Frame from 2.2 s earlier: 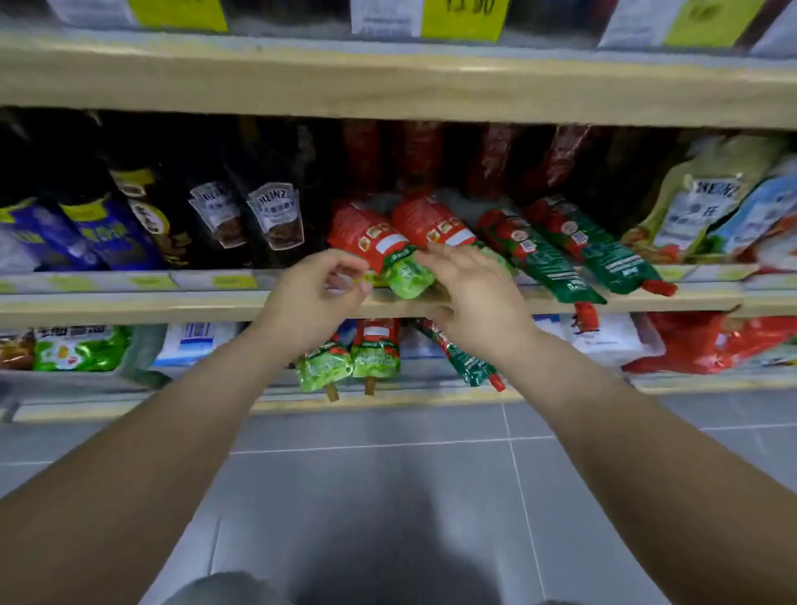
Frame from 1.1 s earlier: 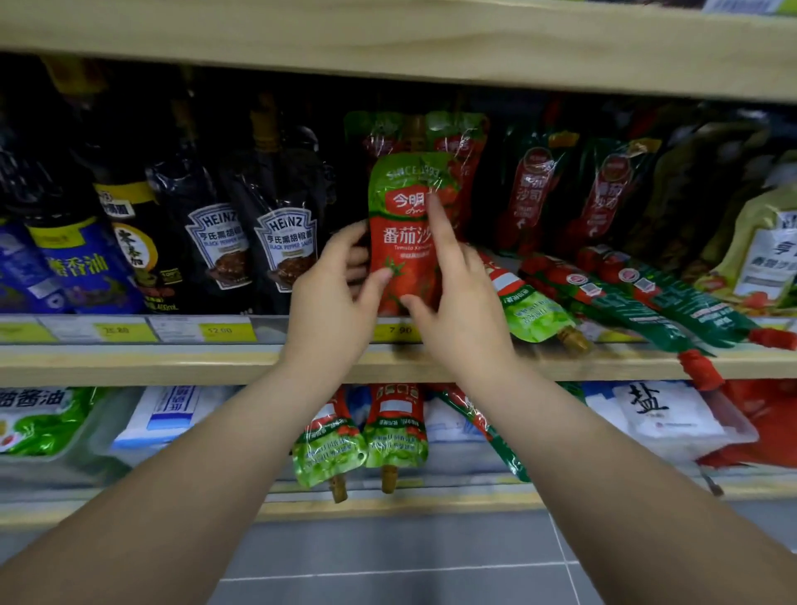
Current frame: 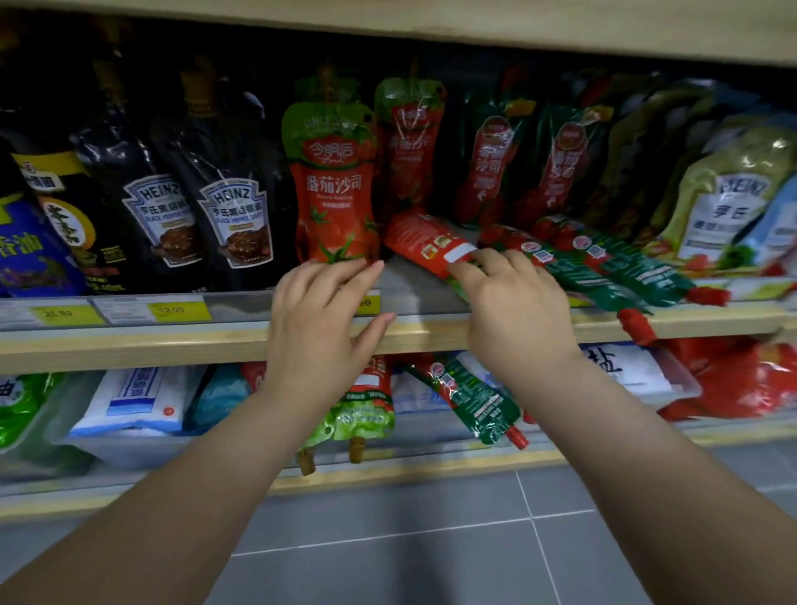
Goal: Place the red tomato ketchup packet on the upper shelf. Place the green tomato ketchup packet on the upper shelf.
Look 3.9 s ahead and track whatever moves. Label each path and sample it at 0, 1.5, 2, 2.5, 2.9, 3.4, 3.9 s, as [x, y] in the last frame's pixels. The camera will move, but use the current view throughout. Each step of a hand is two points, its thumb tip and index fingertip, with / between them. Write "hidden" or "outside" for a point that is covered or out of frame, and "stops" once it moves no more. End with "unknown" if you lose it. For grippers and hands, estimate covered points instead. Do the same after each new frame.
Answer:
red ketchup pouch with light green top: [438, 247] [427, 200] [413, 191] stops
dark green ketchup pouch with red cap: [567, 271] [567, 271] [567, 271] [521, 256] [568, 249] [578, 228] [547, 205]
left hand: [389, 309]/[374, 263] [403, 226]/[401, 203] [381, 293]/[369, 289] [399, 290]/[407, 262] [514, 287]/[504, 225] [537, 245]/[521, 227] [477, 270]/[469, 242]
right hand: [487, 306]/[465, 269] [419, 256]/[442, 145] [417, 240]/[435, 136] [484, 334]/[499, 259] [566, 270]/[552, 246] [568, 262]/[648, 183] [506, 257]/[574, 166]

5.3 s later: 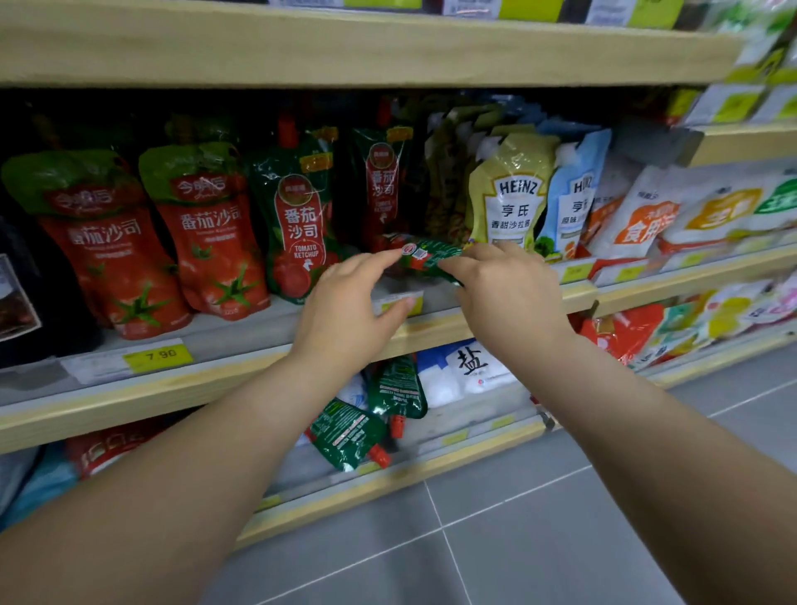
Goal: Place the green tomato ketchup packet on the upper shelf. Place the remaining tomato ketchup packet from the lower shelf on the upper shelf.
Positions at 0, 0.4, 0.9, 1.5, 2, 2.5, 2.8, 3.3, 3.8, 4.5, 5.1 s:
dark green ketchup pouch with red cap: [296, 222] [296, 222] [296, 222] [296, 222] [285, 226] [319, 220] [320, 220] [322, 228] stops
dark green ketchup pouch with red cap: [430, 256] [423, 247] [397, 224] [394, 219] [393, 216] [398, 213] [397, 213] [380, 217] stops
dark green ketchup pouch with red cap: [342, 433] [342, 433] [342, 433] [342, 433] [342, 433] [342, 433] [342, 433] [342, 433] [342, 433] [325, 429] [333, 424]
left hand: [410, 298]/[398, 247] [414, 262]/[407, 233] [383, 231]/[374, 233] [345, 304]/[339, 304] [312, 258]/[249, 207] [324, 248]/[265, 173] [323, 254]/[269, 186] [158, 291]/[67, 222] [127, 295]/[80, 202] [254, 455]/[260, 415] [315, 465]/[320, 415]
right hand: [476, 284]/[450, 264] [454, 230]/[435, 193] [379, 280]/[421, 182] [383, 257]/[415, 174] [386, 258]/[419, 176] [396, 256]/[419, 172] [390, 253]/[420, 180] [210, 292]/[200, 194] [230, 280]/[210, 179] [302, 458]/[309, 411] [358, 451]/[342, 436]

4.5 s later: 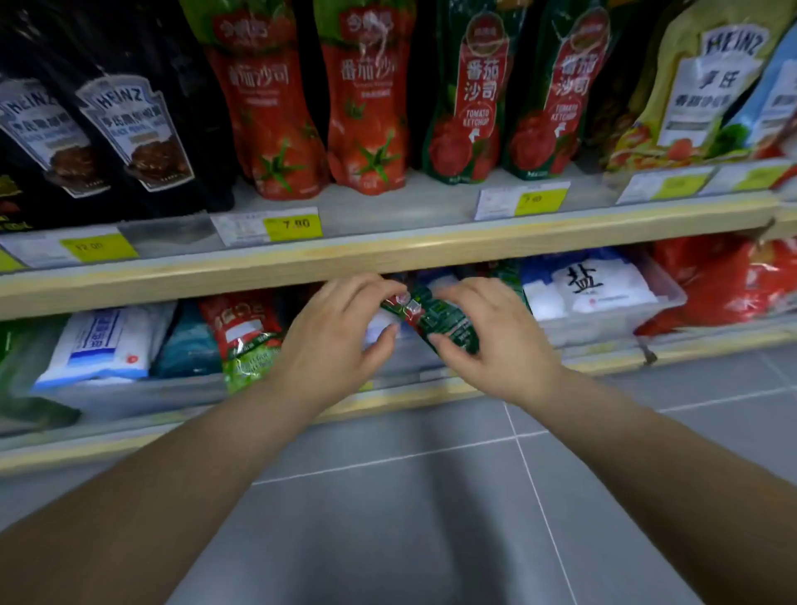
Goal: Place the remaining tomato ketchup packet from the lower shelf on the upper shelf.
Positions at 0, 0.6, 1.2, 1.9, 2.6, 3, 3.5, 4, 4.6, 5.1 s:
dark green ketchup pouch with red cap: [436, 318] [447, 316] [527, 215] [639, 66] [592, 93] stops
dark green ketchup pouch with red cap: [508, 274] [508, 274] [508, 274] [508, 274] [508, 274] [502, 281] [530, 281] [569, 275] [565, 75] [495, 103]
left hand: [391, 324]/[397, 287] [440, 345]/[447, 299] [532, 208]/[522, 178] [492, 223]/[482, 180] [486, 233]/[481, 189] [465, 329]/[474, 307] [516, 312]/[517, 275] [560, 217]/[559, 208] [417, 168]/[409, 133] [394, 227]/[384, 195]
right hand: [434, 335]/[439, 292] [489, 336]/[472, 320] [478, 295]/[586, 187] [571, 130]/[725, 21] [556, 228]/[590, 187] [488, 342]/[491, 290] [553, 316]/[536, 299] [536, 304]/[667, 216] [497, 134]/[656, 3] [458, 149]/[552, 51]

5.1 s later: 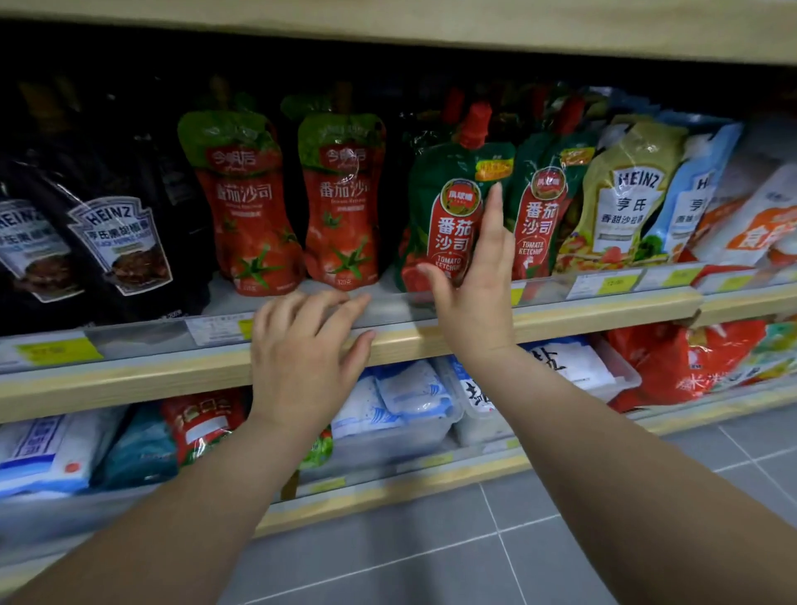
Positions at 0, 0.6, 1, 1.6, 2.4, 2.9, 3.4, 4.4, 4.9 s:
red ketchup pouch with light green top: hidden hidden [300, 402] [308, 409] [380, 274] [372, 201] [374, 214] [394, 217] [394, 217]
red ketchup pouch with light green top: [208, 424] [208, 424] [208, 424] [208, 424] [208, 424] [208, 424] [208, 424] [193, 437] [215, 395]
left hand: [367, 325]/[357, 296] [337, 372]/[337, 344] [250, 463]/[259, 435] [285, 430]/[292, 403] [281, 246]/[286, 208] [282, 320]/[276, 306] [268, 340]/[268, 314] [189, 481]/[184, 432] [178, 376]/[172, 397]
right hand: [424, 257]/[498, 187] [397, 336]/[419, 290] [308, 482]/[284, 419] [335, 417]/[312, 402] [319, 347]/[406, 237] [322, 261]/[387, 159] [333, 274]/[366, 198] [186, 477]/[184, 454] [167, 458]/[247, 331]

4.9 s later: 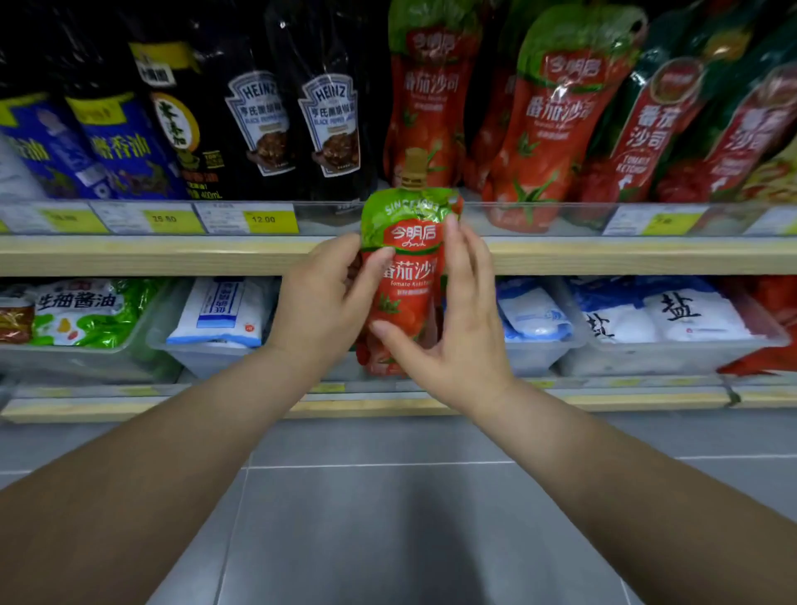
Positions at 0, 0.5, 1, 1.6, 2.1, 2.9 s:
dark green ketchup pouch with red cap: [741, 137] [741, 137] [741, 137] [741, 137] [741, 137] [715, 129]
dark green ketchup pouch with red cap: [648, 125] [648, 125] [648, 125] [648, 125] [648, 125] [621, 120]
red ketchup pouch with light green top: [554, 119] [554, 119] [554, 119] [557, 115] [534, 124] [550, 113]
red ketchup pouch with light green top: [406, 274] [463, 88] [419, 89] [438, 104] [437, 108] [456, 103]
left hand: [387, 250]/[371, 270] [372, 179]/[368, 162] [378, 228]/[366, 198] [443, 171]/[373, 87] [460, 166]/[407, 61] [657, 166]/[628, 81]
right hand: [376, 317]/[452, 215] [413, 192]/[530, 59] [386, 167]/[475, 57] [494, 162]/[564, 77] [505, 168]/[601, 52] [697, 166]/outside

